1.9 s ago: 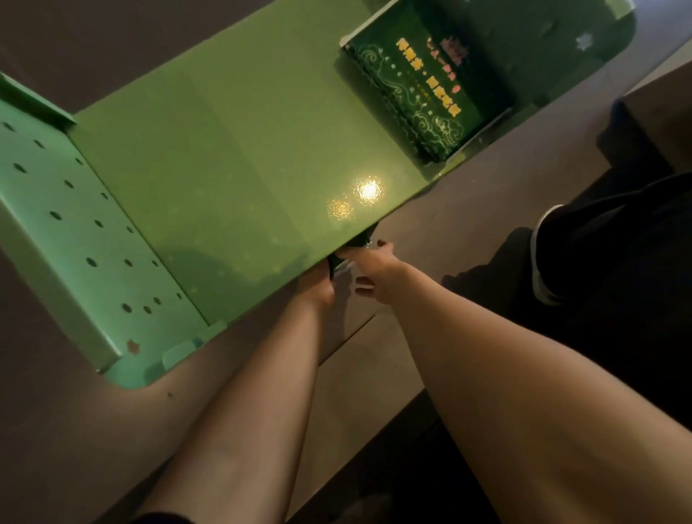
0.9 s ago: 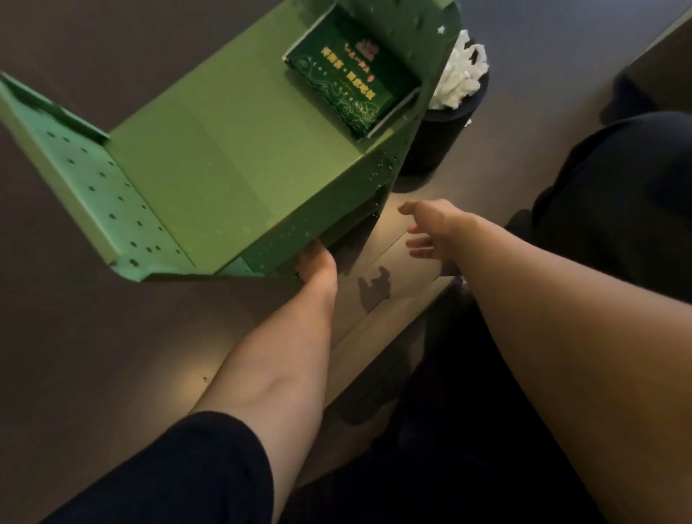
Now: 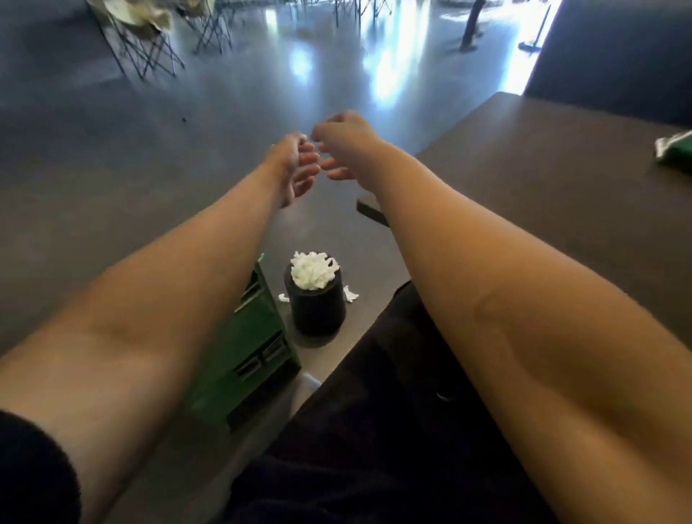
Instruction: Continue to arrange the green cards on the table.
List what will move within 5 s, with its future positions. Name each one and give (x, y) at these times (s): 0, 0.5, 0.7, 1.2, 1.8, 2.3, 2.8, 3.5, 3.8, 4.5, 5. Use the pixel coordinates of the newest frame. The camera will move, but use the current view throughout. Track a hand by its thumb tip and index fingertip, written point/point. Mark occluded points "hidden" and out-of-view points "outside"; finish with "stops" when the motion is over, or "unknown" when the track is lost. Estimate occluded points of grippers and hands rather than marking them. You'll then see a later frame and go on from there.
stack of green packets: hidden outside outside outside (683, 123) (675, 122) (669, 121) (659, 119) (653, 115) (644, 120) (670, 117)
green packet: hidden hidden hidden hidden hidden outside outside outside outside (671, 138) (661, 146)
left hand: (306, 141)/(315, 151) (564, 122)/(568, 125) (621, 155)/(620, 153) (653, 146)/(650, 134) (650, 148)/(661, 131) (647, 131)/(647, 116) (639, 129)/(639, 116) (633, 128)/(633, 115) (628, 122)/(624, 111) (628, 123)/(639, 116) (652, 132)/(656, 108)
right hand: (317, 138)/(320, 137) (665, 142)/(676, 138) outside outside (687, 155)/outside outside (688, 169)/outside (678, 167)/outside (681, 162)/outside (687, 164)/(689, 146) (673, 154)/outside

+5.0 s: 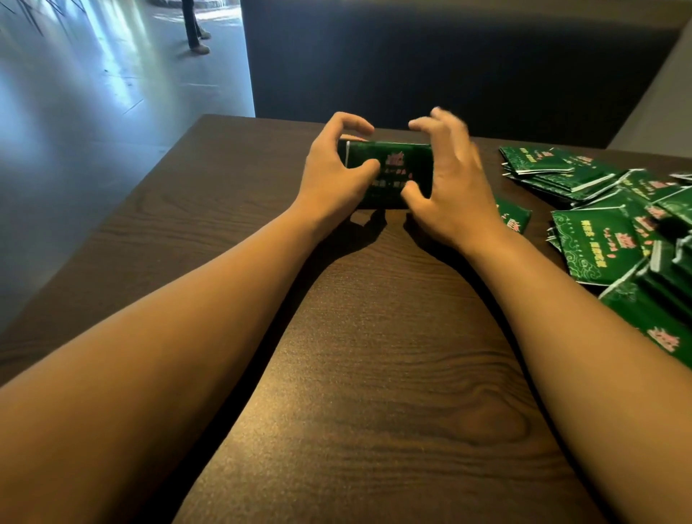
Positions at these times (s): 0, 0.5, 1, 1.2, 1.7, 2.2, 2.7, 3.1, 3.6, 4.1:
stack of green packets: (387, 173) (379, 172) (377, 172) (371, 169) (352, 151) (329, 139) (367, 157) (384, 175) (355, 154) (350, 151)
green packet: hidden (436, 164) (437, 172) (439, 176) (422, 176) (407, 178) (398, 177) (386, 179) hidden hidden
green packet: hidden hidden hidden hidden hidden (412, 162) (412, 162) (412, 162) (430, 166) (414, 188)
left hand: (375, 163)/(366, 132) (370, 163)/(365, 139) (363, 157)/(357, 139) (354, 152)/(349, 138) (331, 140)/(323, 130) (307, 136)/(291, 125) (344, 134)/(346, 136) (378, 171)/(366, 135) (345, 149)/(317, 113) (337, 146)/(309, 120)
right hand: (406, 184)/(411, 129) (432, 181)/(442, 137) (424, 197)/(433, 180) (418, 196)/(431, 171) (409, 179)/(428, 156) (427, 192)/(426, 172) (422, 166)/(426, 157) (403, 189)/(405, 132) (417, 194)/(420, 165) (399, 194)/(417, 175)

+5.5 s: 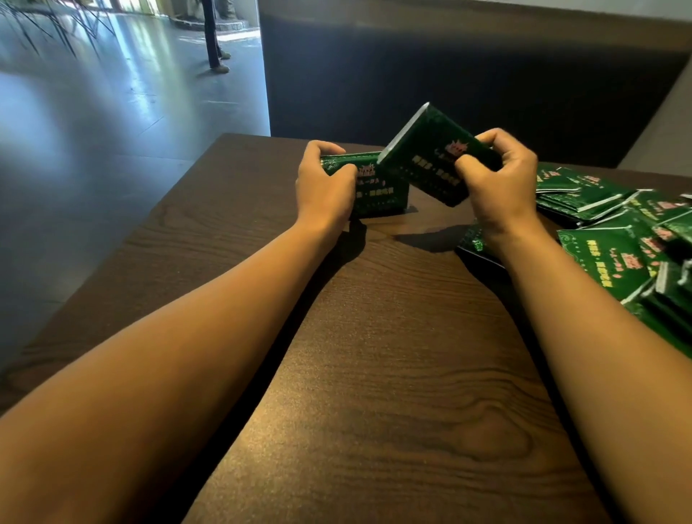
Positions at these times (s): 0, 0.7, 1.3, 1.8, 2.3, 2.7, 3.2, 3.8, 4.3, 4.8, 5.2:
stack of green packets: (368, 185) (406, 192) (402, 195) (405, 196) (421, 195) (416, 196) (412, 204) (454, 208) (447, 209) (527, 207) (564, 248)
green packet: (438, 154) (408, 198) hidden hidden hidden hidden hidden hidden hidden hidden hidden
green packet: (480, 244) (480, 244) (480, 244) (486, 228) (494, 224) (505, 208) (477, 204) (456, 216) hidden hidden hidden
green packet: (666, 354) (666, 354) (666, 354) (666, 354) (666, 354) (666, 354) (666, 354) (666, 354) (666, 354) (666, 354) (643, 393)
left hand: (346, 171)/(342, 155) (404, 207)/(389, 153) (387, 204)/(382, 148) (394, 203)/(387, 155) (402, 205)/(406, 158) (399, 206)/(399, 156) (398, 197)/(403, 166) (434, 222)/(436, 172) (439, 227)/(437, 168) (520, 229)/(497, 172) (551, 272)/(530, 220)
right hand: (457, 158)/(464, 157) (418, 201)/(413, 155) (420, 203)/(447, 143) (464, 246)/(470, 233) (460, 246)/(503, 190) (499, 219)/(543, 166) (497, 210)/(485, 198) (464, 225)/(486, 157) (466, 207)/(486, 156) (648, 251)/outside (631, 342)/(691, 270)

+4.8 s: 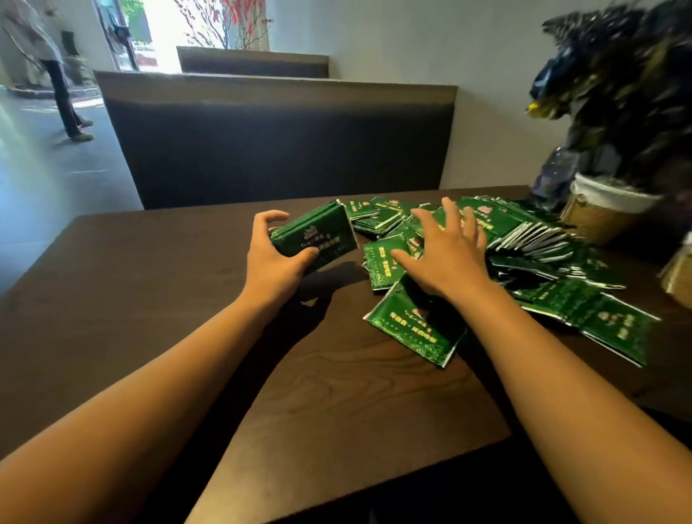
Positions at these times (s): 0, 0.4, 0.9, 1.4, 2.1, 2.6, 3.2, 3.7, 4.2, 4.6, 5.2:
stack of green packets: (316, 236) (339, 258) (210, 256) (185, 252) (164, 260) (141, 269) (152, 275) (147, 269) (138, 266) (128, 267) (120, 268)
green packet: hidden hidden (315, 262) (271, 228) (268, 233) (252, 239) (218, 223) (154, 278) hidden hidden hidden
green packet: (415, 322) (396, 337) (232, 368) (208, 312) (179, 299) (179, 299) (179, 299) (179, 299) (168, 301) (160, 285) (157, 272)
left hand: (316, 251)/(289, 216) (338, 275)/(313, 245) (213, 278)/(174, 249) (186, 270)/(155, 234) (158, 277)/(126, 233) (145, 284)/(102, 236) (139, 283)/(118, 243) (147, 285)/(117, 245) (137, 283)/(95, 243) (128, 279)/(84, 246) (126, 274)/(80, 245)
right hand: (393, 248)/(416, 209) (391, 307)/(421, 254) (259, 313)/(302, 260) (231, 274)/(259, 229) (261, 249)/(286, 233) (247, 255)/(275, 214) (236, 234)/(246, 218) (175, 287)/(174, 238) (189, 309)/(200, 280) (196, 281)/(188, 261) (209, 266)/(205, 256)

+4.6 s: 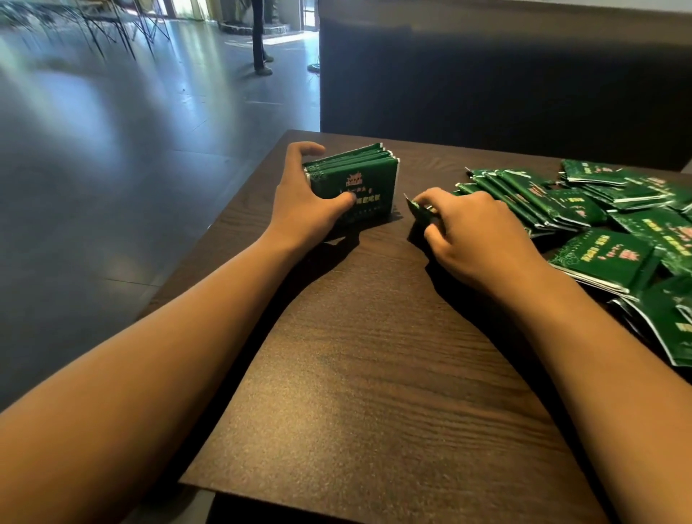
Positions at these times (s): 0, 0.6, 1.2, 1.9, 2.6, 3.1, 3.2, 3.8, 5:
stack of green packets: (353, 187) (350, 185) (329, 183) (354, 185) (346, 184) (349, 185) (350, 184) (384, 198) (386, 201)
green packet: (424, 213) (435, 196) (435, 179) (417, 246) (397, 222) (401, 234) (404, 241) (416, 219) hidden
left hand: (350, 199)/(322, 155) (354, 193)/(323, 152) (345, 186)/(312, 150) (351, 196)/(323, 156) (346, 194)/(316, 152) (347, 195)/(318, 153) (351, 197)/(321, 154) (391, 208)/(364, 158) (383, 221)/(358, 161)
right hand: (423, 220)/(416, 195) (448, 206)/(447, 192) (455, 184)/(448, 156) (458, 232)/(476, 148) (397, 230)/(418, 229) (392, 252)/(406, 223) (390, 269)/(416, 210) (432, 214)/(423, 190) (478, 218)/(491, 191)

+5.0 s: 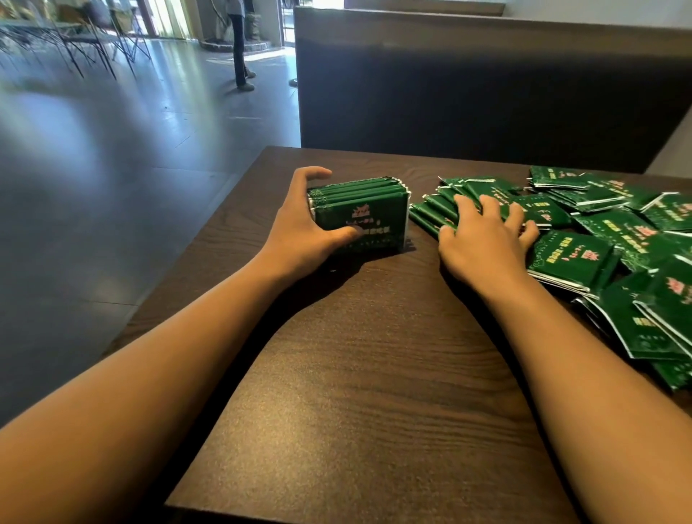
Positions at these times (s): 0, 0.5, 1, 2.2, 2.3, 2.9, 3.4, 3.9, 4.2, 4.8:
green packet: hidden (454, 203) (441, 202) (383, 221) (373, 228) (365, 234) hidden hidden hidden hidden
green packet: hidden hidden hidden hidden hidden hidden hidden (441, 202) (438, 203) (429, 171)
left hand: (358, 233)/(331, 177) (356, 232)/(329, 178) (351, 229)/(323, 175) (360, 246)/(337, 173) (364, 244)/(339, 174) (366, 253)/(347, 179) (353, 236)/(334, 181) stops
right hand: (449, 226)/(461, 199) (452, 221)/(458, 199) (452, 211)/(440, 197) (405, 217)/(393, 181) (392, 228)/(381, 194) (379, 244)/(381, 173) (430, 197)/(449, 168) (440, 229)/(442, 195) (441, 216)/(442, 188) (460, 181)/(448, 164)

